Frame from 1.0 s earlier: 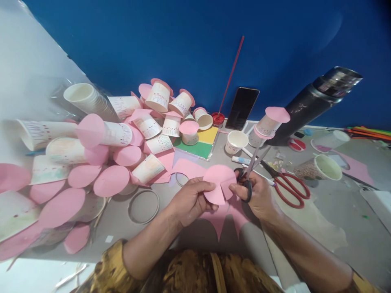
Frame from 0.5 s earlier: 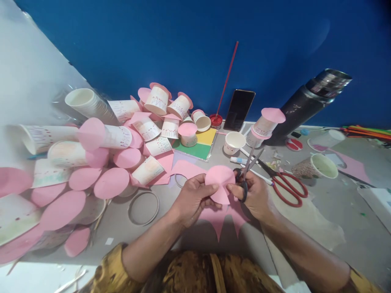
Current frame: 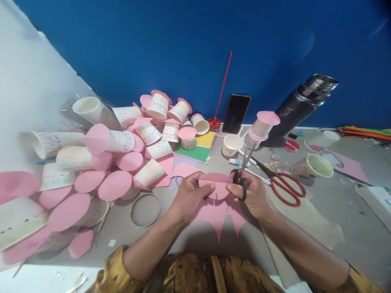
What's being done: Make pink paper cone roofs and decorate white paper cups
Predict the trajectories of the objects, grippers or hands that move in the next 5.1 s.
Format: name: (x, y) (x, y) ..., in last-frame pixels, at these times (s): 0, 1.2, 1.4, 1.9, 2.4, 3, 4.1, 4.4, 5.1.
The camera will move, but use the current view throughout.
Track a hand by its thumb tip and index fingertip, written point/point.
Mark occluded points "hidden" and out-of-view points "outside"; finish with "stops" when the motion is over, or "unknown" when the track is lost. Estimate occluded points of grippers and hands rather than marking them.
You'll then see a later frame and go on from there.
pink paper circle with slit: (216, 185) (214, 192) (222, 195) (226, 196) (223, 197) (200, 173) (216, 185) (216, 192) (211, 183)
small black-handled scissors: (242, 172) (227, 176) (213, 178) (209, 178) (209, 176) (221, 187) (223, 180) stops
left hand: (220, 185)/(212, 185) (216, 187)/(217, 184) (230, 199)/(227, 195) (232, 202)/(229, 194) (233, 197)/(229, 196) (210, 173)/(205, 173) (221, 188)/(217, 179) (223, 191)/(218, 182) (220, 180)/(212, 176)
right hand: (226, 186)/(229, 183) (228, 187)/(232, 189) (225, 194)/(225, 198) (234, 203)/(224, 204) (226, 206)/(223, 203) (220, 195)/(220, 194) (225, 185)/(230, 193) (224, 189)/(228, 197) (219, 185)/(224, 193)

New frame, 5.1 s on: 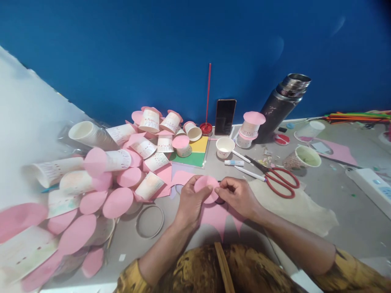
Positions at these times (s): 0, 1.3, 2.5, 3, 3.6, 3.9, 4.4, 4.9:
pink paper circle with slit: (208, 188) (211, 197) (215, 202) (215, 202) (215, 203) (215, 203) (215, 200) (220, 206)
left hand: (215, 185)/(208, 181) (213, 189)/(207, 192) (216, 193)/(210, 198) (217, 193)/(210, 198) (217, 194)/(210, 199) (219, 195)/(213, 199) (219, 196)/(212, 199) (222, 202)/(222, 205)
right hand: (215, 189)/(221, 196) (217, 191)/(221, 197) (219, 192)/(223, 197) (219, 193)/(223, 198) (219, 193)/(223, 198) (219, 193)/(221, 198) (224, 190)/(221, 195) (219, 196)/(221, 190)

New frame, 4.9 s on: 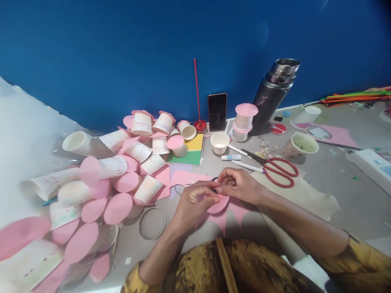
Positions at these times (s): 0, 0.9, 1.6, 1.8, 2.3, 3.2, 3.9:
pink paper circle with slit: (218, 203) (218, 205) (210, 194) (205, 190) (207, 190) (211, 193) (211, 193)
white and blue glue stick: (231, 157) (231, 157) (230, 157) (226, 161) (219, 176) (215, 180) (218, 181)
left hand: (219, 198)/(220, 201) (217, 199)/(216, 203) (209, 191)/(206, 198) (204, 186)/(204, 191) (205, 184)/(208, 186) (205, 186)/(212, 187) (209, 187)/(214, 188)
right hand: (217, 192)/(219, 186) (217, 190)/(215, 185) (233, 158)/(233, 157) (230, 162)/(229, 159) (223, 177)/(222, 176) (223, 183)/(219, 187) (219, 185)/(220, 182)

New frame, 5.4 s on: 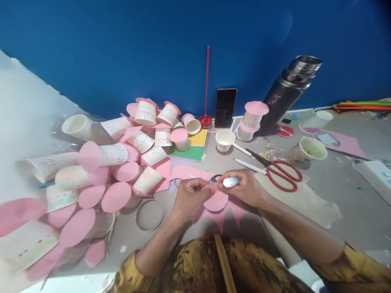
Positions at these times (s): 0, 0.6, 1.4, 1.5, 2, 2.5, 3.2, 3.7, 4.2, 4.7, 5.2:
pink paper circle with slit: (216, 199) (211, 180) (220, 201) (221, 203) (215, 188) (215, 196) (201, 179) (203, 181) (204, 184) (203, 185) (208, 195)
white and blue glue stick: (231, 181) (239, 168) (241, 180) (239, 183) (236, 179) (234, 191) (223, 182) (224, 183) (222, 185) (223, 186) (225, 196)
left hand: (215, 189)/(209, 196) (205, 182)/(212, 182) (210, 176)/(215, 174) (218, 186)/(221, 179) (216, 189)/(212, 173) (214, 188)/(212, 189) (204, 177)/(203, 183) (210, 182)/(207, 186) (213, 184)/(210, 188) (212, 187)/(210, 190) (219, 201)/(216, 197)
right hand: (220, 187)/(219, 186) (223, 175)/(226, 182) (228, 199)/(234, 197) (228, 202)/(236, 201) (225, 196)/(229, 195) (219, 206)/(230, 204) (223, 182)/(225, 191) (221, 185)/(222, 190) (221, 184)/(223, 195) (222, 190)/(222, 191) (224, 193)/(236, 203)

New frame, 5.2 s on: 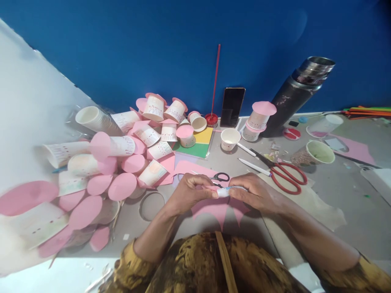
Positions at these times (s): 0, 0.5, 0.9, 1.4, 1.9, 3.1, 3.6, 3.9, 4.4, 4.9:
pink paper circle with slit: (211, 190) (209, 189) (211, 180) (207, 177) (214, 184) (215, 187) (215, 188) (214, 187) (217, 188) (219, 190)
white and blue glue stick: (227, 192) (227, 194) (224, 188) (248, 170) (241, 185) (242, 183) (242, 185) (243, 184) (245, 179) (245, 177)
left hand: (222, 197)/(218, 193) (219, 196)/(214, 196) (215, 179)/(210, 186) (212, 175)/(204, 183) (223, 185)/(218, 191) (221, 185)/(217, 190) (221, 186)/(213, 194) (222, 188)/(214, 195) (227, 197)/(225, 190) (228, 195)/(228, 191)
right hand: (227, 188)/(238, 200) (225, 200)/(228, 197) (222, 194)/(226, 192) (229, 174)/(235, 170) (220, 185)/(224, 191) (223, 187)/(227, 192) (223, 189)/(227, 193) (222, 188)/(224, 191) (226, 182)/(229, 187) (227, 183)/(231, 188)

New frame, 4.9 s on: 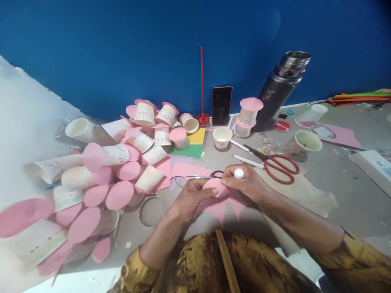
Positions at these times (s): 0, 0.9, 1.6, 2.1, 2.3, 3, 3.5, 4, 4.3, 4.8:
pink paper circle with slit: (215, 188) (212, 184) (215, 191) (215, 187) (214, 186) (215, 188) (214, 188) (213, 182) (213, 179) (214, 176)
white and blue glue stick: (239, 173) (240, 179) (239, 180) (241, 185) (243, 180) (241, 182) (240, 184) (240, 195) (240, 203) (241, 207)
left hand: (223, 192)/(224, 189) (219, 189)/(216, 190) (218, 187)/(212, 193) (219, 186)/(215, 190) (215, 184)/(212, 190) (217, 185)/(213, 193) (216, 185)/(212, 194) (217, 187)/(215, 188) (218, 189)/(216, 189) (214, 186)/(213, 184)
right hand: (222, 181)/(227, 185) (218, 187)/(223, 188) (219, 186)/(223, 191) (219, 184)/(223, 190) (221, 182)/(224, 187) (219, 185)/(223, 192) (219, 186)/(222, 192) (219, 184)/(219, 190) stops

